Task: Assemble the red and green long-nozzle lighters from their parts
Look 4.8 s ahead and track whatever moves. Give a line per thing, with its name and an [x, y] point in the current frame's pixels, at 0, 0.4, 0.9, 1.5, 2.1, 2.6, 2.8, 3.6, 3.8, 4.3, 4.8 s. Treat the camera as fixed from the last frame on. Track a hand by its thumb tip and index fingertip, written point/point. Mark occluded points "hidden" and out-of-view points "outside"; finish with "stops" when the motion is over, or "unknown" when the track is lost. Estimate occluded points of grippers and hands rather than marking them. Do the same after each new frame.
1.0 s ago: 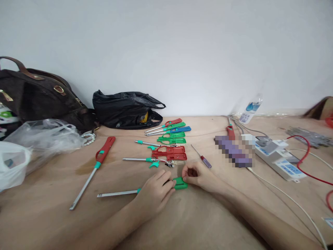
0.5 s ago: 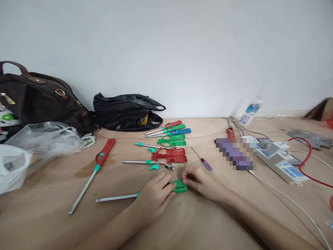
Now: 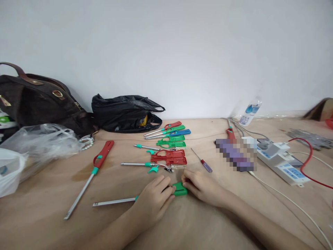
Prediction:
small purple-handled screwdriver: [203, 162] [203, 162] [203, 162] [206, 149] [197, 166] [188, 176] [186, 183] [185, 185] [184, 186] [183, 186] [202, 164]
left hand: [172, 193]/[175, 197] [172, 193]/[175, 196] [173, 193]/[175, 196] [172, 192]/[175, 195] [174, 193]/[185, 186] [172, 195]/[183, 187] [174, 194]/[180, 188] [173, 194]/[180, 189] [173, 194]/[180, 189] [174, 195]/[179, 190] [173, 194]/[181, 187]
right hand: [186, 183]/[186, 187] [185, 185]/[185, 187] [184, 186]/[184, 185] [209, 153]/[213, 158] [203, 157]/[202, 158] [187, 181]/[186, 182] [186, 185]/[186, 187] [191, 183]/[188, 188] [191, 183]/[188, 188] [184, 184]/[186, 187] [203, 161]/[197, 166]

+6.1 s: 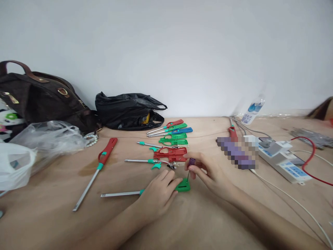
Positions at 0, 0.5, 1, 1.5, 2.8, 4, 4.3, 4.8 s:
right hand: [190, 166]/[183, 160] [197, 160]/[188, 155] [197, 160]/[186, 156] [200, 161]/[189, 153] [191, 161]/[190, 165] [194, 163]/[194, 166] [198, 166]/[195, 171] [195, 162]/[196, 167]

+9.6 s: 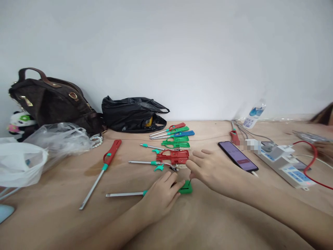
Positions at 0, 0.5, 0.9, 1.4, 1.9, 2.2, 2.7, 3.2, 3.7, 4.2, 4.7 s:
green long-nozzle lighter: [146, 193] [147, 192] [147, 192] [147, 192] [146, 193] [147, 192] [147, 193] [148, 192] [146, 193] [147, 193] [114, 174]
small purple-handled screwdriver: [191, 175] [197, 179] [194, 174] [193, 172] [194, 171] [191, 170] [193, 170] [193, 167] [195, 170] [197, 164] [206, 150]
left hand: [177, 192]/[186, 184] [178, 191]/[186, 184] [178, 191]/[186, 184] [177, 191]/[185, 185] [179, 191]/[186, 184] [178, 191]/[185, 184] [178, 191]/[185, 185] [179, 190]/[185, 183] [178, 191]/[184, 183] [176, 194]/[185, 186] [130, 144]/[128, 142]
right hand: [190, 168]/[190, 172] [198, 176]/[196, 183] [195, 170]/[197, 176] [194, 163]/[196, 166] [197, 170]/[195, 174] [189, 172]/[191, 171] [188, 165]/[194, 172] [188, 164]/[191, 169] [195, 171]/[194, 170] [199, 156]/[199, 161] [209, 141]/[209, 148]

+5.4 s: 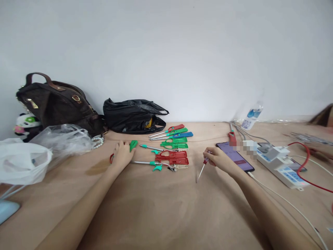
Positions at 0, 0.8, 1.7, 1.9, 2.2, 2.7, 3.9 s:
red lighter shell half: [172, 160] [172, 160] [171, 160] [171, 160] [170, 160] [171, 170] [175, 178]
metal nozzle with wires and fuel tank: [155, 163] [155, 163] [155, 163] [156, 164] [155, 166] [157, 179] [157, 187]
teal lighter trigger: [158, 168] [158, 168] [159, 167] [159, 167] [158, 169] [162, 184] [164, 195]
left hand: [133, 148]/[129, 145] [153, 162]/[157, 159] [157, 168]/[159, 160] [157, 169]/[160, 162] [156, 171]/[159, 167] [157, 184]/[162, 181] [164, 196]/[162, 189]
right hand: [204, 153]/[205, 160] [201, 159]/[198, 157] [183, 167]/[179, 163] [183, 167]/[178, 165] [184, 169]/[180, 167] [190, 178]/[185, 176] [180, 172]/[177, 159]

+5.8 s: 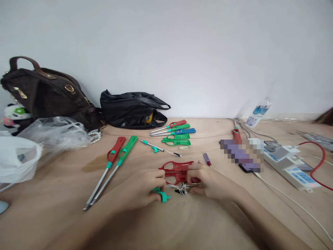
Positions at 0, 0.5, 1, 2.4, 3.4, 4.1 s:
red lighter shell half: [177, 178] [177, 178] [177, 177] [177, 175] [175, 183] [181, 184]
metal nozzle with wires and fuel tank: [158, 190] [157, 187] [158, 181] [155, 182] [158, 186] [159, 174]
left hand: [160, 195]/[162, 198] [148, 194]/[149, 189] [148, 182]/[150, 186] [146, 185]/[146, 187] [148, 188]/[148, 192] [153, 174]/[151, 180]
right hand: [193, 191]/[191, 189] [195, 190]/[195, 187] [193, 182]/[193, 181] [194, 177]/[194, 177] [197, 187]/[195, 186] [197, 175]/[197, 176]

